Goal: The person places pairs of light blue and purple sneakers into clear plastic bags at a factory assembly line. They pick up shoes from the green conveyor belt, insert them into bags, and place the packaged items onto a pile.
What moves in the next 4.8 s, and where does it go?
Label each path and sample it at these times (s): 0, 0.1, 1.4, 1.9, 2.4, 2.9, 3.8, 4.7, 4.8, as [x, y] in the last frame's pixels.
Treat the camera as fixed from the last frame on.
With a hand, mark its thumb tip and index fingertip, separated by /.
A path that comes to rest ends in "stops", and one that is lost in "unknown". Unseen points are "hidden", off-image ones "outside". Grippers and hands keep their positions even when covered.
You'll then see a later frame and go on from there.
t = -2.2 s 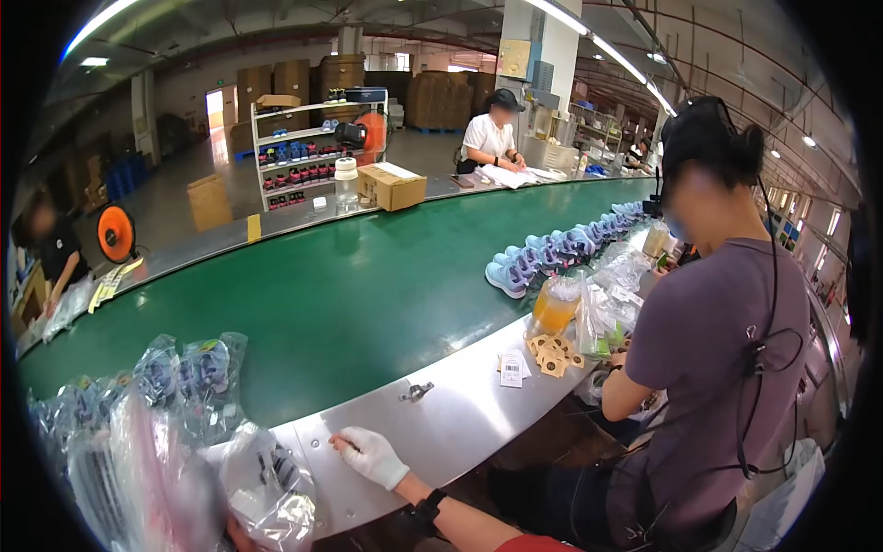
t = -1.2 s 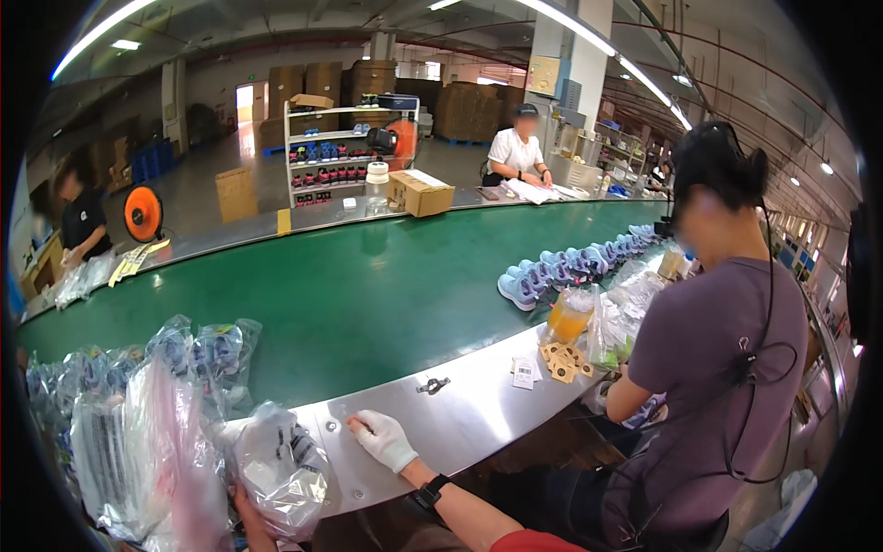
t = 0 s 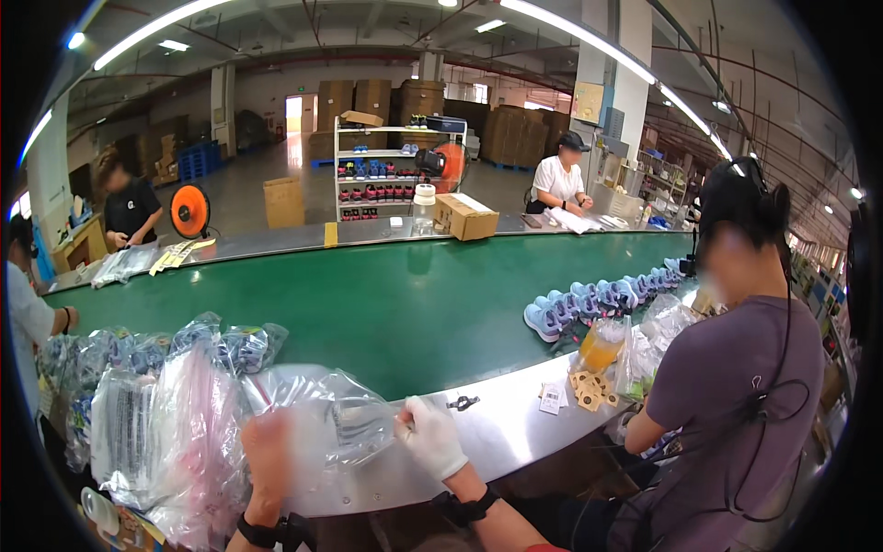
light blue and purple sneaker pair: hidden hidden [521, 295] [521, 295] [431, 332] [418, 329] [333, 387] [311, 345] [311, 345]
clear plastic bag: [326, 421] [326, 414] [306, 447] [326, 453] [311, 389] [328, 391] [339, 393] [307, 346] [307, 346]
left hand: [278, 417]/[280, 422] [281, 410]/[284, 415] [258, 444]/[261, 448] [274, 462]/[280, 461] [268, 400]/[270, 405] [301, 366]/[308, 375] [355, 428]/[348, 423] [298, 405]/[302, 414] [273, 405]/[273, 425]
right hand: [403, 415]/[411, 417] [399, 415]/[409, 413] [410, 423]/[398, 433] [390, 431]/[390, 433] [434, 365]/[442, 350] [492, 344]/[455, 333] [323, 401]/[330, 380] [351, 425]/[351, 429] [384, 399]/[391, 390]

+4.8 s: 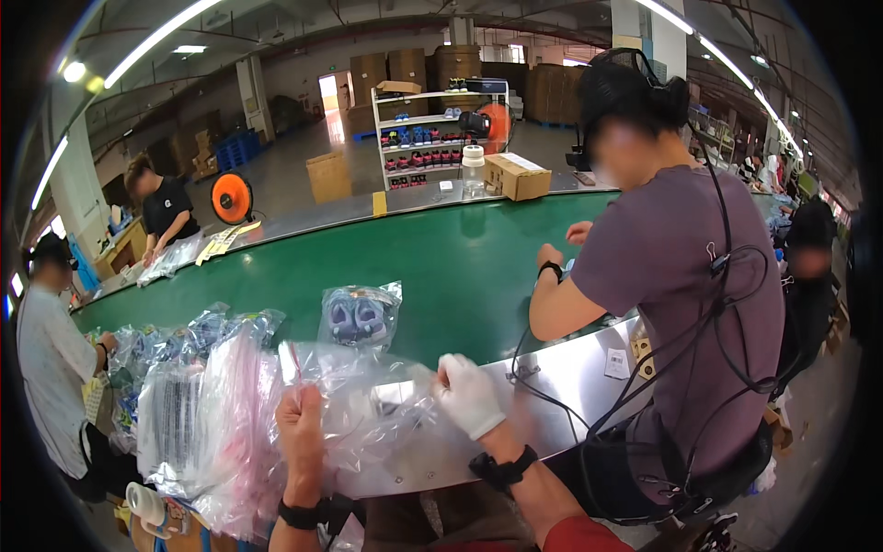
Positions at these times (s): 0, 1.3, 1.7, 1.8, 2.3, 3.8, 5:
light blue and purple sneaker pair: hidden hidden hidden hidden hidden [483, 330] [396, 303]
clear plastic bag: [366, 411] [394, 410] [392, 411] [401, 403] [372, 398] [394, 365] [409, 312]
left hand: [313, 389]/[313, 410] [349, 437]/[345, 426] [327, 411]/[327, 404] [337, 409]/[340, 404] [298, 394]/[296, 387] [369, 331]/[375, 342] [372, 346]/[377, 351]
right hand: [434, 377]/[442, 366] [394, 441]/[386, 425] [388, 429]/[385, 421] [395, 403]/[400, 392] [398, 419]/[394, 410] [550, 348]/[509, 323] [425, 356]/[420, 356]

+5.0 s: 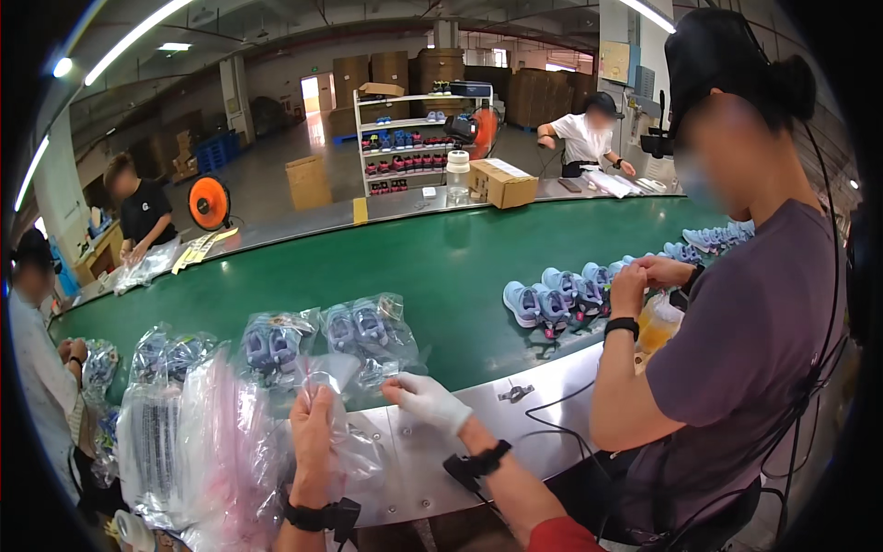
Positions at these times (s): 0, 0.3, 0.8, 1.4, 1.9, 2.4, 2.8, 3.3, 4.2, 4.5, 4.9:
light blue and purple sneaker pair: [535, 304] [535, 304] [535, 304] [535, 304] [535, 304] [535, 304] [535, 304] [535, 304] [485, 320] [479, 319] [471, 314]
clear plastic bag: [338, 421] [358, 440] [390, 430] [349, 431] [347, 402] [356, 396] [353, 396] [355, 403] [382, 444] [388, 448] [384, 436]
left hand: [325, 386]/[331, 392] [318, 406]/[326, 413] [472, 511]/[464, 510] [342, 473]/[346, 475] [349, 460]/[347, 454] [352, 460]/[354, 456] [346, 455]/[351, 450] [339, 459]/[336, 449] [339, 456]/[341, 448] [341, 454]/[345, 451] [338, 435]/[346, 440]
right hand: [387, 395]/[383, 392] [406, 427]/[404, 419] [368, 443]/[362, 431] [379, 451]/[370, 434] [385, 443]/[385, 423] [389, 452]/[386, 441] [391, 456]/[386, 440] [394, 468]/[389, 456] [472, 358]/[489, 341] [465, 349]/[484, 326] [480, 322]/[476, 333]

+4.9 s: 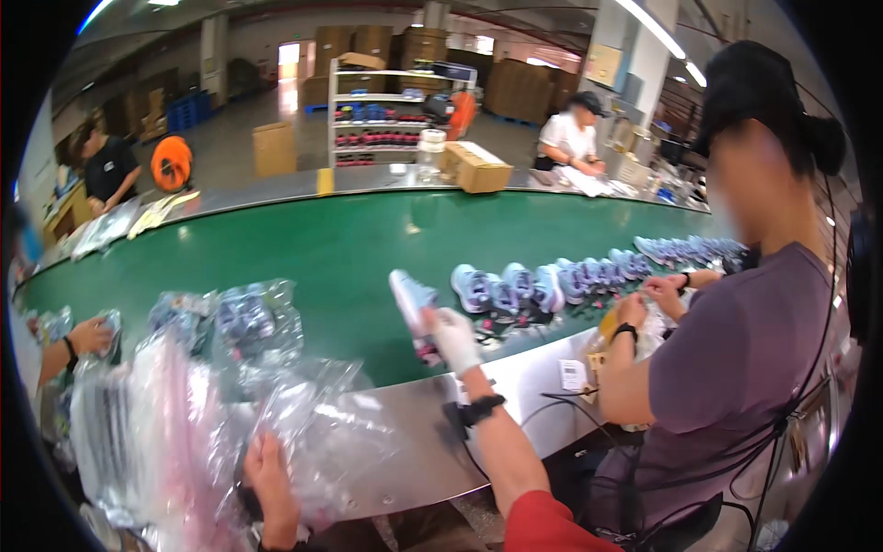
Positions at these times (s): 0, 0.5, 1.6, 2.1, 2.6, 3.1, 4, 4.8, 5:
light blue and purple sneaker pair: [417, 306] [313, 382] [328, 355] [296, 305] stops
clear plastic bag: [320, 431] [311, 377] [333, 363] [301, 315] stops
clear plastic bag: hidden hidden hidden [316, 458] [334, 454] [396, 445] [379, 437] stops
left hand: [266, 435]/[275, 441] [355, 412]/[357, 416] [415, 423]/[394, 425] [287, 419]/[297, 422] [259, 432]/[269, 449] [499, 533]/[499, 524] [354, 456]/[346, 461] [356, 452]/[349, 448] [355, 452]/[347, 452]
right hand: [427, 315]/[422, 326] [368, 435]/[369, 417] [296, 358]/[305, 351] [339, 388]/[336, 385] [393, 397]/[397, 380] [368, 449]/[367, 434] unknown

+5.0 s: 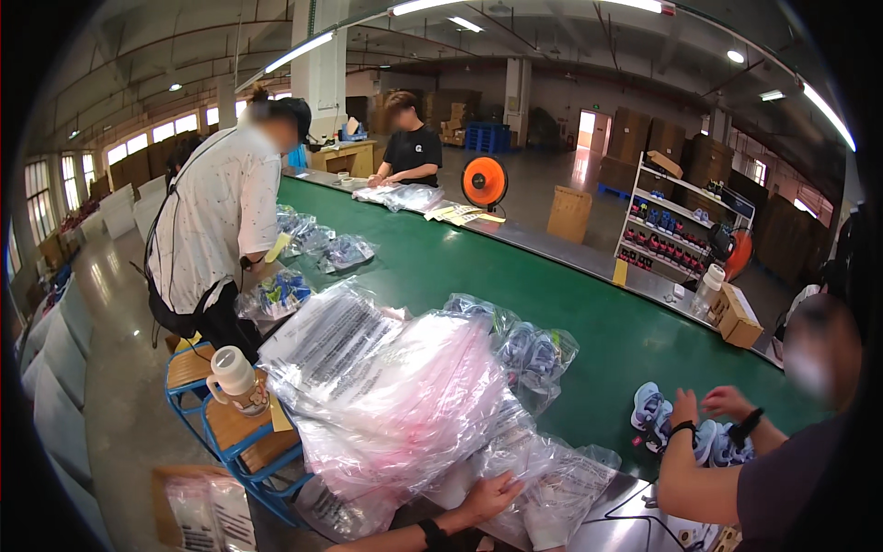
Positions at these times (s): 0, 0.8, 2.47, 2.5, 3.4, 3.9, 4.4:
light blue and purple sneaker pair: [653, 411] [653, 411] [591, 428] [597, 428] [565, 393] [598, 363] [598, 363]
clear plastic bag: [555, 483] [567, 479] [613, 426] [619, 430] [601, 397] [598, 368] [598, 368]
clear plastic bag: hidden hidden hidden hidden hidden [534, 465] [555, 468]
left hand: [522, 485]/[514, 482] [515, 461]/[509, 469] [634, 476]/[627, 473] [636, 485]/[629, 482] [599, 452]/[588, 451] [544, 420]/[547, 422] [533, 423]/[528, 432]

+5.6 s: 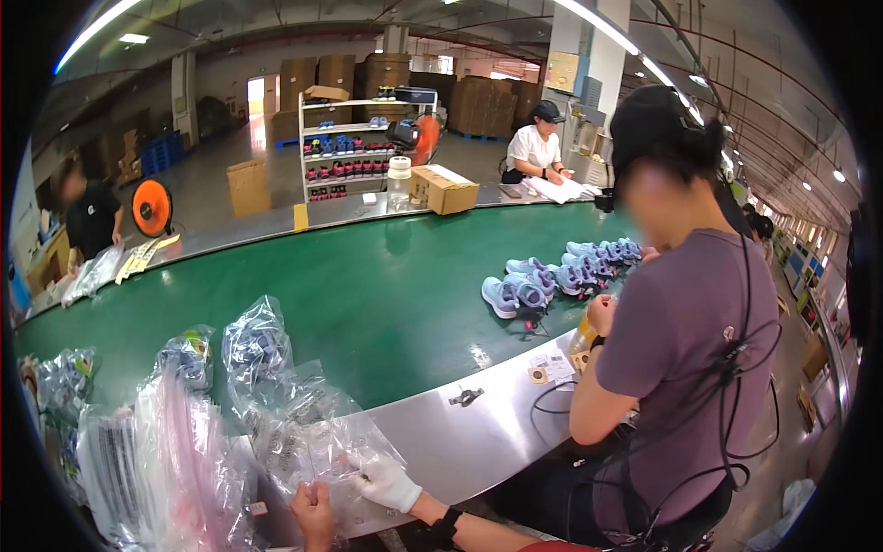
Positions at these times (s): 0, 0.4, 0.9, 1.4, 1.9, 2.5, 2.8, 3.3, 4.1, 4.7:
clear plastic bag: [324, 448] [321, 439] [318, 434] [322, 436] [326, 423] [318, 408] [316, 407] [313, 404] [314, 411] [326, 433]
left hand: [321, 486]/[320, 494] [326, 485]/[324, 500] [327, 482]/[325, 492] [326, 478]/[326, 483] [320, 464]/[317, 463] [326, 455]/[327, 455] [321, 453]/[324, 452] [322, 453]/[322, 451] [324, 460]/[321, 455] [317, 464]/[320, 474]
right hand: [355, 476]/[345, 458] [352, 465]/[346, 456] [353, 465]/[348, 454] [354, 460]/[348, 450] [342, 447]/[334, 435] [336, 440]/[329, 422] [333, 431]/[328, 422] [331, 430]/[324, 420] [335, 438]/[331, 427] [348, 451]/[340, 437]

